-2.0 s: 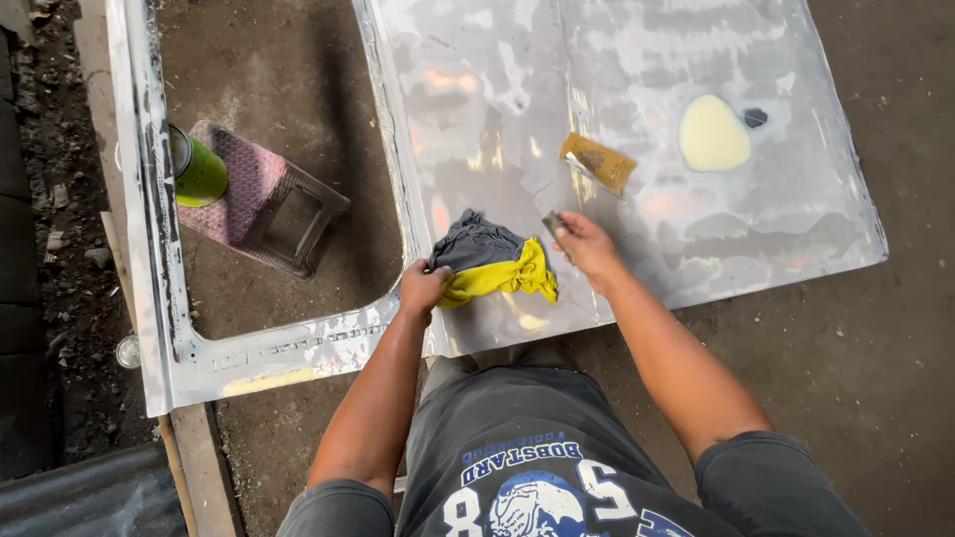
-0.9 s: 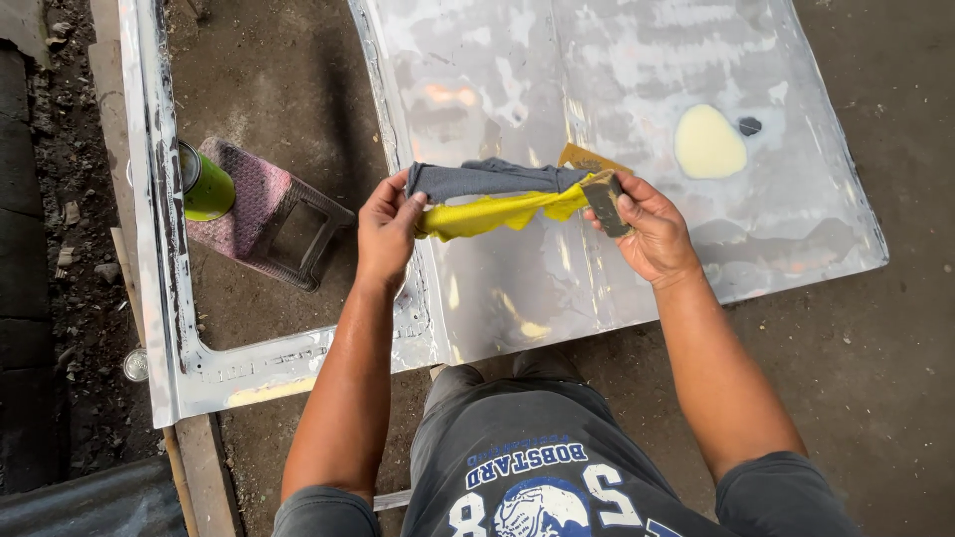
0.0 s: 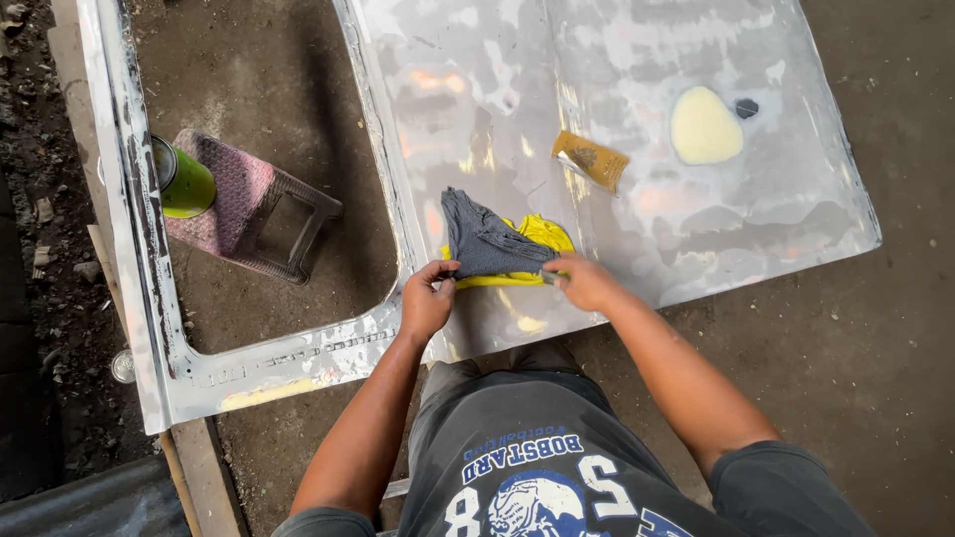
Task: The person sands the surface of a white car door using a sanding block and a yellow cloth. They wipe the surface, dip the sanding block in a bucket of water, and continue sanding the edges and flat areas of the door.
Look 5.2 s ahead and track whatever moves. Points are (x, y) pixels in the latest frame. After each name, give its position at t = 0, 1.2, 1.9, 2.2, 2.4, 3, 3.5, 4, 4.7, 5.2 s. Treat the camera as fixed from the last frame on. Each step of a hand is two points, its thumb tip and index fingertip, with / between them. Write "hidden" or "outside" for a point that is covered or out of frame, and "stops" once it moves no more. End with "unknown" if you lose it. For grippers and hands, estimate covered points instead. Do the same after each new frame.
yellow and gray cloth: (500, 246) (501, 178) (505, 242) (516, 219) (512, 227) (476, 223) (524, 229) (489, 229) (469, 233) (488, 220)
small dark sanding block: (555, 276) (611, 207) (608, 232) (574, 202) (589, 213) (519, 245) (584, 222) (544, 242) (524, 180) (554, 203)
left hand: (448, 281)/(454, 266) (419, 235)/(422, 214) (437, 289)/(436, 282) (471, 243)/(447, 204) (479, 243)/(439, 212) (422, 218)/(411, 222) (531, 232)/(498, 195) (501, 245)/(492, 214) (489, 253)/(471, 221) (513, 238)/(492, 205)
right hand: (555, 278)/(548, 263) (618, 201)/(606, 185) (608, 226)/(592, 223) (580, 203)/(572, 195) (594, 218)/(592, 202) (521, 248)/(518, 238) (582, 225)/(586, 211) (553, 264)/(549, 246) (536, 195)/(530, 184) (565, 208)/(565, 197)

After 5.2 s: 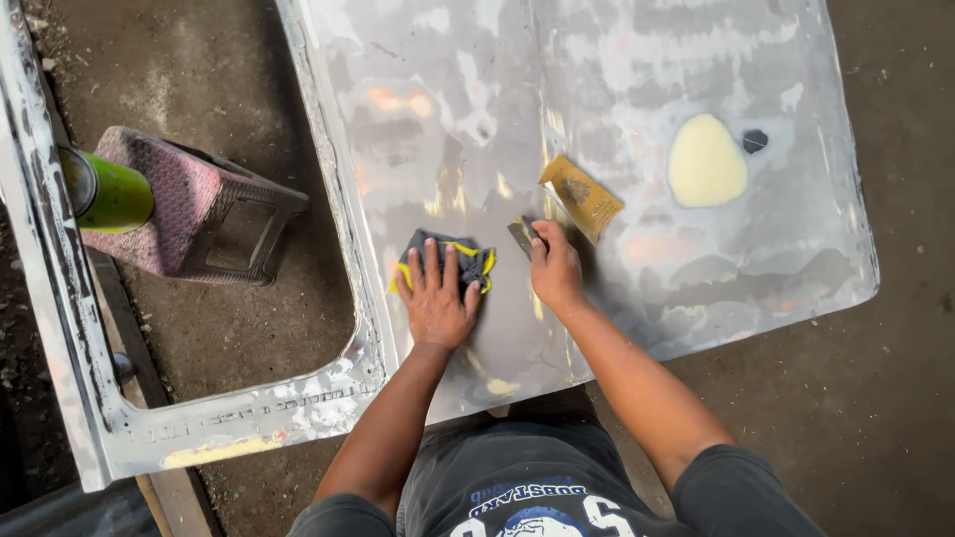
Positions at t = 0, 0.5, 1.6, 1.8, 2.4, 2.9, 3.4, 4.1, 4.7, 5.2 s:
yellow and gray cloth: (445, 264) (520, 201) (440, 246) (431, 243) (430, 243) (432, 245) (433, 243) (435, 245) stops
small dark sanding block: (524, 236) (587, 233) (523, 197) (493, 261) (490, 283) (491, 267) (490, 192) (486, 255) (492, 273) (501, 279)
brown sandpaper sheet: (580, 197) (598, 180) stops
left hand: (474, 285)/(449, 245) (545, 227)/(539, 186) (463, 262)/(443, 224) (461, 261)/(442, 223) (459, 261)/(440, 224) (457, 263)/(443, 227) (457, 265)/(441, 227) stops
right hand: (536, 243)/(537, 229) (596, 234)/(601, 210) (532, 214)/(528, 199) (514, 278)/(506, 262) (512, 287)/(498, 273) (519, 285)/(497, 269) (509, 216)/(491, 201) (511, 259)/(491, 244) (522, 290)/(497, 276) (527, 293)/(504, 284)

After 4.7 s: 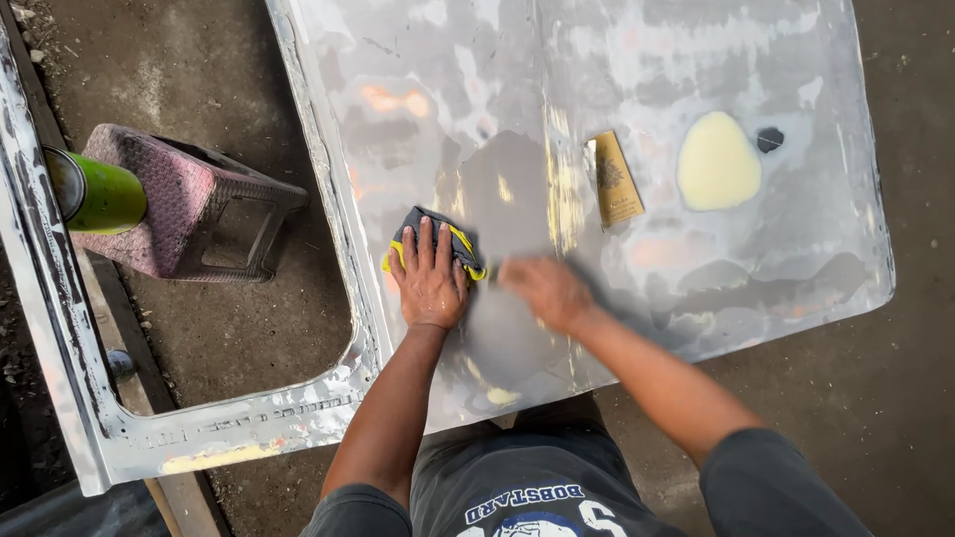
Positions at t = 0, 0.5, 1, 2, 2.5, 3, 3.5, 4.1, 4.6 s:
yellow and gray cloth: (433, 245) (435, 252) (438, 267) (433, 288) (476, 289) (527, 256) (438, 347) (427, 366) (420, 368)
small dark sanding block: (497, 274) (507, 280) (506, 311) (485, 317) (531, 262) (594, 254) (529, 292) (495, 329) (420, 346)
left hand: (458, 265)/(443, 225) (458, 272)/(445, 233) (460, 284)/(445, 246) (455, 307)/(445, 268) (505, 321)/(489, 270) (564, 288)/(547, 240) (477, 354)/(434, 324) (426, 385)/(419, 352) (397, 363)/(414, 340)
right hand: (528, 292)/(503, 277) (533, 295)/(509, 285) (527, 323)/(506, 316) (506, 323)/(487, 311) (540, 283)/(535, 261) (592, 266)/(597, 244) (545, 305)/(533, 287) (501, 348)/(497, 324) (424, 356)/(416, 336)

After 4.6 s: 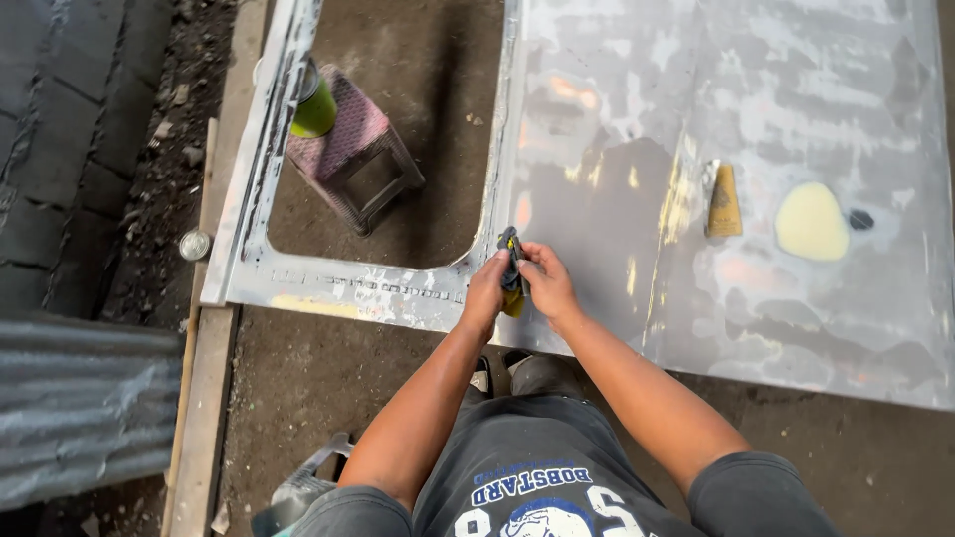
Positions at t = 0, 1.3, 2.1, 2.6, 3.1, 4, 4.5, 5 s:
yellow and gray cloth: (512, 274) outside outside outside (282, 532) outside outside (214, 445)
small dark sanding block: (519, 257) (301, 516) outside hidden hidden outside hidden hidden
left hand: (502, 256)/(514, 254) outside outside outside (301, 536)/outside outside outside (205, 472)/(206, 463)
right hand: (521, 264)/(518, 249) (297, 518)/(286, 513) (291, 536)/(273, 536) (336, 509)/(328, 503) outside outside outside (222, 432)/(222, 423)

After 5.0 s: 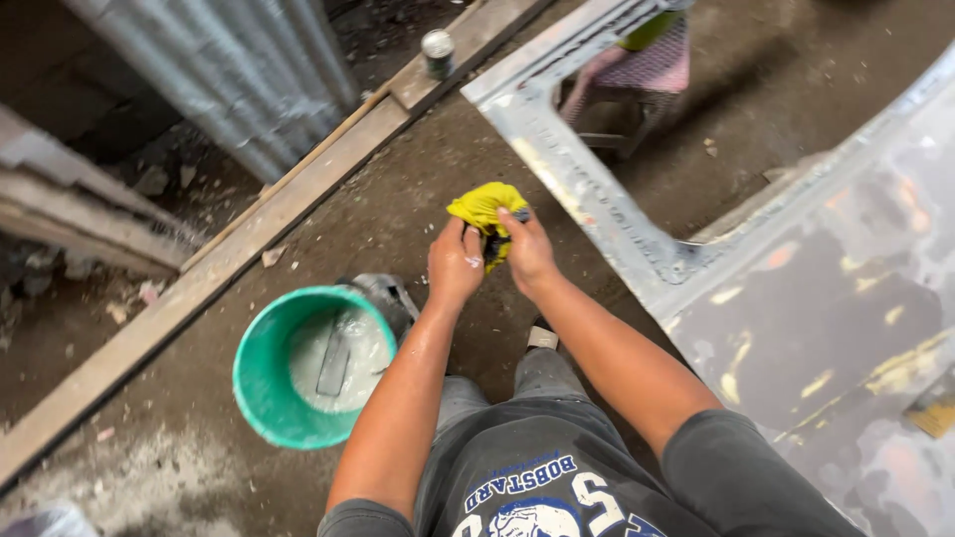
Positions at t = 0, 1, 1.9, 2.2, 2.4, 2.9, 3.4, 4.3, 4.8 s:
yellow and gray cloth: (488, 212) (693, 211) (785, 181) (757, 236) (777, 241) (778, 227) (782, 239) stops
small dark sanding block: hidden (646, 204) (703, 211) (718, 200) (727, 201) (726, 205) (736, 209) (780, 212) (765, 215)
left hand: (473, 228)/(472, 220) (641, 201)/(643, 196) (700, 206)/(699, 195) (715, 198)/(715, 187) (726, 206)/(721, 189) (724, 218)/(724, 188) (735, 206)/(738, 208) (775, 208)/(781, 199) (767, 217)/(775, 206)
right hand: (501, 208)/(494, 198) (701, 225)/(712, 205) (760, 181)/(771, 164) (745, 243)/(761, 228) (765, 242)/(788, 232) (762, 223)/(785, 213) (765, 215)/(778, 214) (798, 221)/(796, 215) (775, 222)/(775, 220)

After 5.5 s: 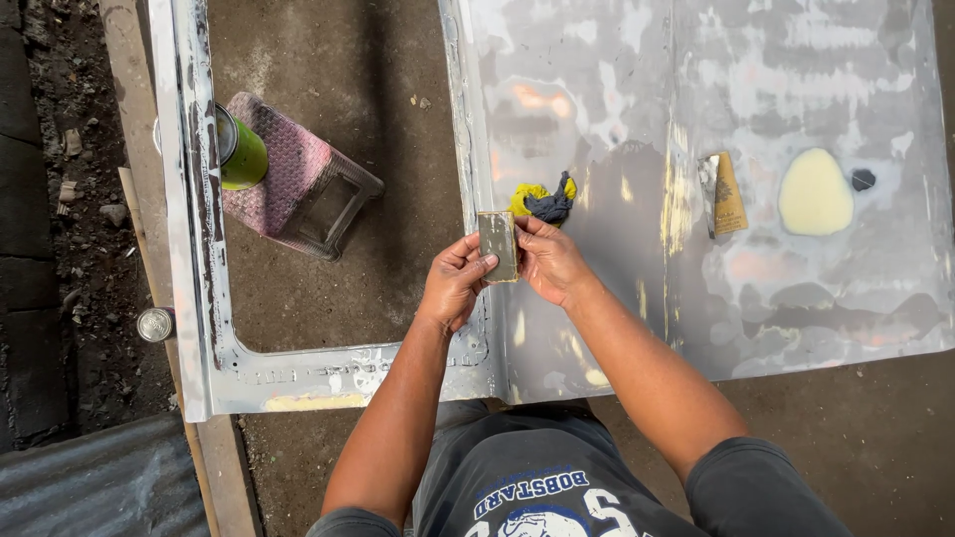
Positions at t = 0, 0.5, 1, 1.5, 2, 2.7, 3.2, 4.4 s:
yellow and gray cloth: (543, 201) (543, 201) (530, 206) (514, 185) stops
small dark sanding block: (497, 246) (498, 249) (467, 237) (460, 201) (460, 178) (460, 187) (460, 197) (471, 253)
left hand: (493, 258)/(496, 235) (495, 258)/(494, 241) (470, 251)/(459, 229) (470, 213)/(456, 193) (471, 193)/(455, 173) (472, 201)/(455, 179) (469, 214)/(458, 193) (479, 273)/(464, 249)
right hand: (518, 228)/(505, 221) (507, 239)/(497, 231) (504, 233)/(508, 194) (494, 207)/(494, 171) (494, 204)/(500, 163) stops

